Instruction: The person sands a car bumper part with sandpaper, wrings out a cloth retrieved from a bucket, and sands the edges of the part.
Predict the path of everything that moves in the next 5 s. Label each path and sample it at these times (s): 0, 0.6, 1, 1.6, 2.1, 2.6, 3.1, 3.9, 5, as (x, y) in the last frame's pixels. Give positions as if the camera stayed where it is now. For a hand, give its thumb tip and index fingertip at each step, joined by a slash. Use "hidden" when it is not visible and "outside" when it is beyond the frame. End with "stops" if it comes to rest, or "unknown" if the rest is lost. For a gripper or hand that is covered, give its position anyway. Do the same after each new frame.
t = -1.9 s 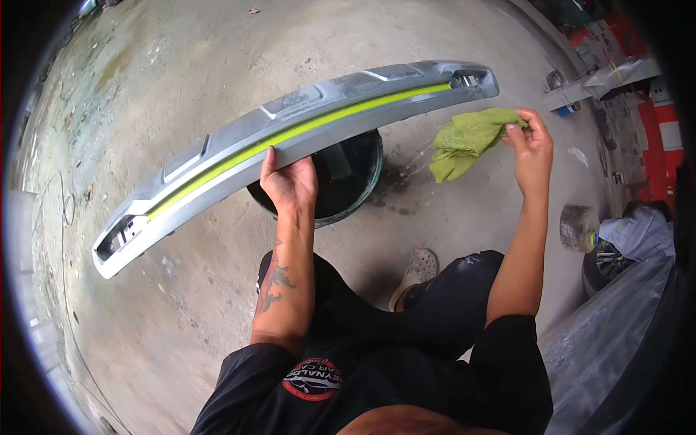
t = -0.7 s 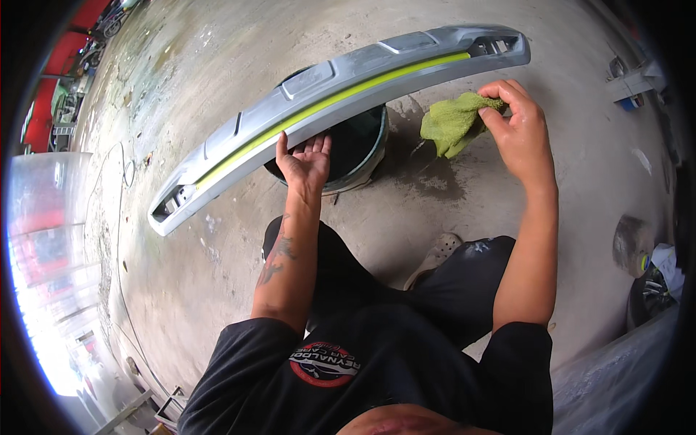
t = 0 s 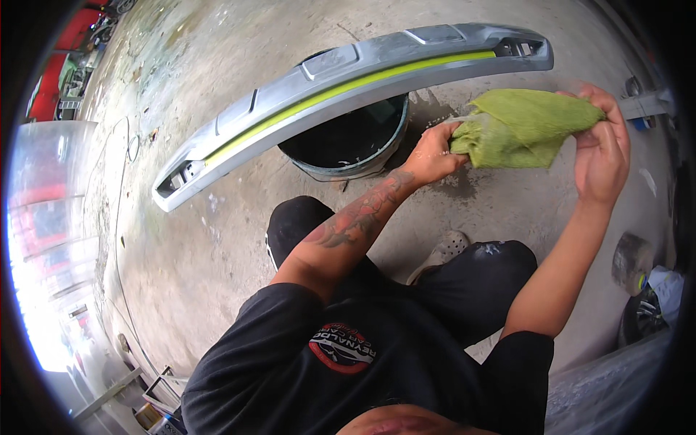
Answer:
green cloth: (522, 128) (488, 125) (477, 144) (468, 173) (448, 167) (429, 163) (424, 168) stops
left hand: (464, 159)/(468, 127) (484, 101)/(473, 84) (477, 159)/(469, 134) (459, 156)/(483, 141) (451, 149)/(451, 143) (435, 173)/(425, 167) (434, 176)/(429, 177) (432, 179)/(426, 181) (430, 180)/(425, 182)
right hand: (584, 117)/(577, 95) (487, 147)/(473, 131) (501, 144)/(471, 136) (458, 172)/(452, 161) (444, 165)/(449, 140) (435, 157)/(434, 149) (427, 154)/(431, 155) stops

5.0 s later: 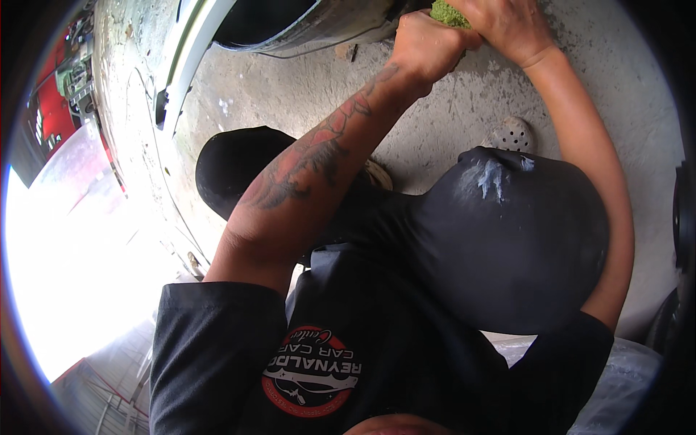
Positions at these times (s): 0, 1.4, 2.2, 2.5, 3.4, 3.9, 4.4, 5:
silver car bumper trim with green stripe: (191, 43) (191, 43) (191, 43) (191, 43) outside (139, 42) (161, 22) (139, 35)
green cloth: (449, 13) (460, 34) (213, 108) (234, 109) (178, 100) (169, 105) (193, 42) (170, 49)
left hand: (470, 36)/(464, 39) (478, 65)/(457, 42) (178, 100)/(208, 86) (202, 101)/(224, 94) (163, 110)/(167, 90) (136, 110)/(154, 92) (153, 40)/(172, 20) (135, 54)/(150, 32)
right hand: outside (476, 27)/outside outside unknown

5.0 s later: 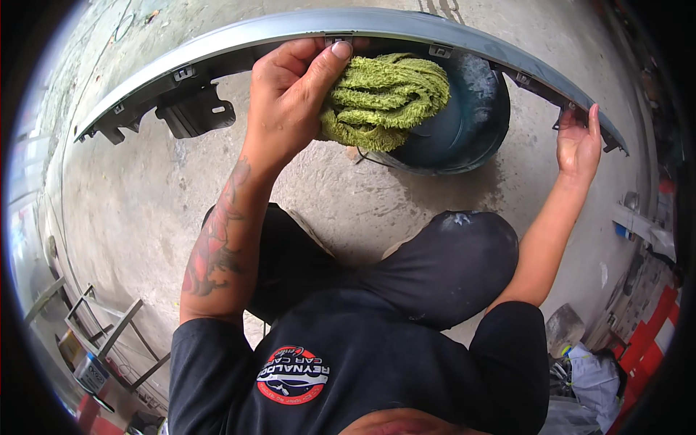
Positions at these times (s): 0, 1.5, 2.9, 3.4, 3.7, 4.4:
silver car bumper trim with green stripe: (359, 26) (296, 30) (316, 30) (316, 29) (318, 30) (325, 33)
green cloth: (383, 100) (402, 100) (400, 101) (403, 100) (404, 106) (415, 114)
dark folded sandpaper: hidden hidden hidden (493, 55) (425, 27) (410, 21)
left hand: (348, 45)/(364, 40) (367, 49)/(377, 49) (366, 47)/(375, 57) (361, 48)/(375, 48) (364, 51)/(378, 50) (374, 60)/(388, 65)
right hand: (595, 104)/(585, 97) (427, 129)/(426, 112) (455, 135)/(460, 104) (452, 46)/(461, 29) (378, 37)/(388, 18) (362, 38)/(379, 12)

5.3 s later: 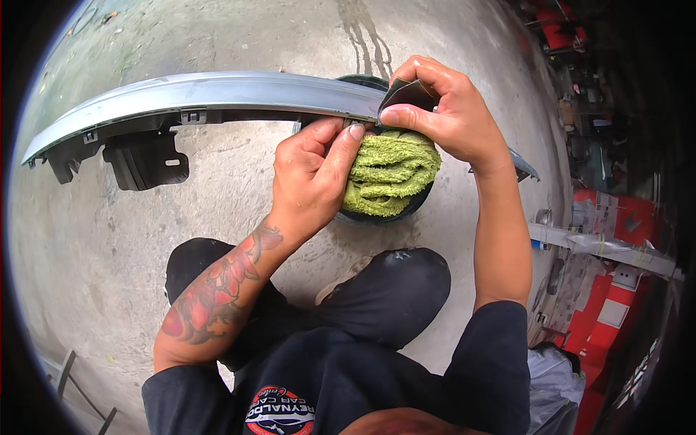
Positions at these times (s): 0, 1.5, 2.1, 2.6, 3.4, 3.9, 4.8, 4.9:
silver car bumper trim with green stripe: (318, 98) (289, 95) (309, 94) (315, 97) (305, 94) (319, 98) stops
dark folded sandpaper: (408, 96) (327, 80) (357, 82) (390, 95) (346, 83) (383, 90) (374, 85) (387, 87)
left hand: (357, 125)/(367, 129) (360, 126)/(366, 129) (362, 129)/(366, 130) (360, 130)/(369, 128) (359, 130)/(365, 127) (369, 134)/(376, 137) stops
right hand: (374, 113)/(389, 87) (322, 110)/(327, 74) (331, 108)/(335, 76) (366, 115)/(366, 93) (330, 108)/(327, 88) (364, 111)/(359, 92) (356, 114)/(349, 89) (361, 117)/(361, 94)

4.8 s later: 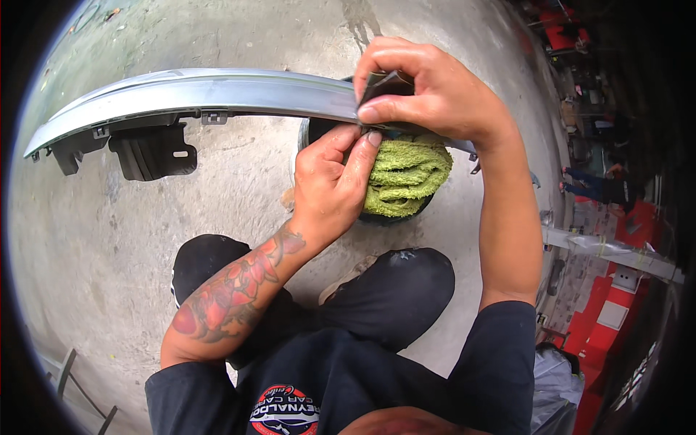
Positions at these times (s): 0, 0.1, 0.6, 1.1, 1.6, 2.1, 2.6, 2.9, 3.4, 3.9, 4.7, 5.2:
dark folded sandpaper: (385, 87) (397, 90) (360, 86) (404, 98) (368, 84) (399, 95) (363, 85) (413, 104) (422, 107) (422, 111) (414, 110) (391, 99)
right hand: (367, 115)/(360, 90) (372, 118)/(372, 95) (345, 113)/(345, 89) (381, 113)/(380, 91) (347, 111)/(344, 86) (370, 115)/(366, 92) (346, 113)/(348, 92) (386, 125)/(392, 108) (394, 119)/(403, 104) (398, 127)/(399, 108) (395, 124)/(399, 111) (371, 121)/(375, 106)

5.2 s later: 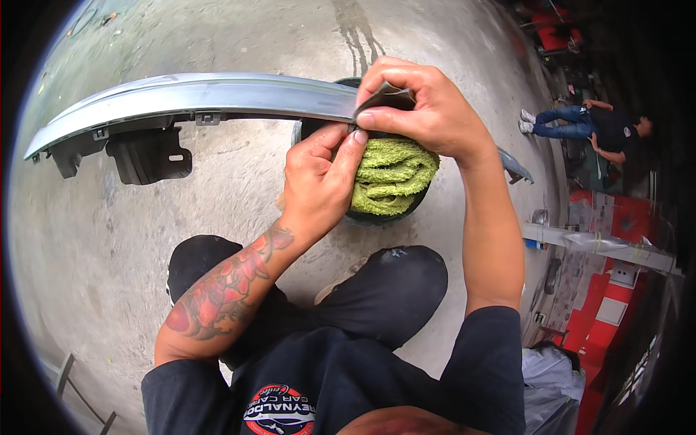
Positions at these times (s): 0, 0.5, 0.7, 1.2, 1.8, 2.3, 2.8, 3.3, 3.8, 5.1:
silver car bumper trim with green stripe: (319, 100) (321, 98) (315, 98) (318, 104) (294, 100) (299, 98) (330, 105) (384, 114) (375, 111) (377, 120)
green cloth: (393, 174) (395, 175) (393, 176) (389, 178) (387, 180) (383, 178) (375, 177) (344, 165) (347, 167) (351, 195)
dark folded sandpaper: (385, 99) (384, 100) (356, 91) (379, 96) (328, 90) (340, 76) (409, 106) (476, 217) (464, 155) (434, 189)
left hand: (362, 131)/(371, 135) (366, 132)/(376, 135) (362, 130)/(371, 131) (358, 138)/(366, 137) (355, 137)/(362, 135) (352, 133)/(361, 135) (343, 133)/(347, 138) (316, 127)/(323, 116) (321, 118)/(327, 114) (329, 131)/(338, 137)
right hand: (366, 120)/(370, 106) (362, 122)/(358, 94) (338, 118)/(335, 96) (355, 126)/(356, 106) (317, 126)/(318, 102) (317, 111)/(336, 60) (387, 130)/(405, 93) (480, 203)/(481, 199) (455, 145)/(463, 144) (450, 168)/(443, 169)

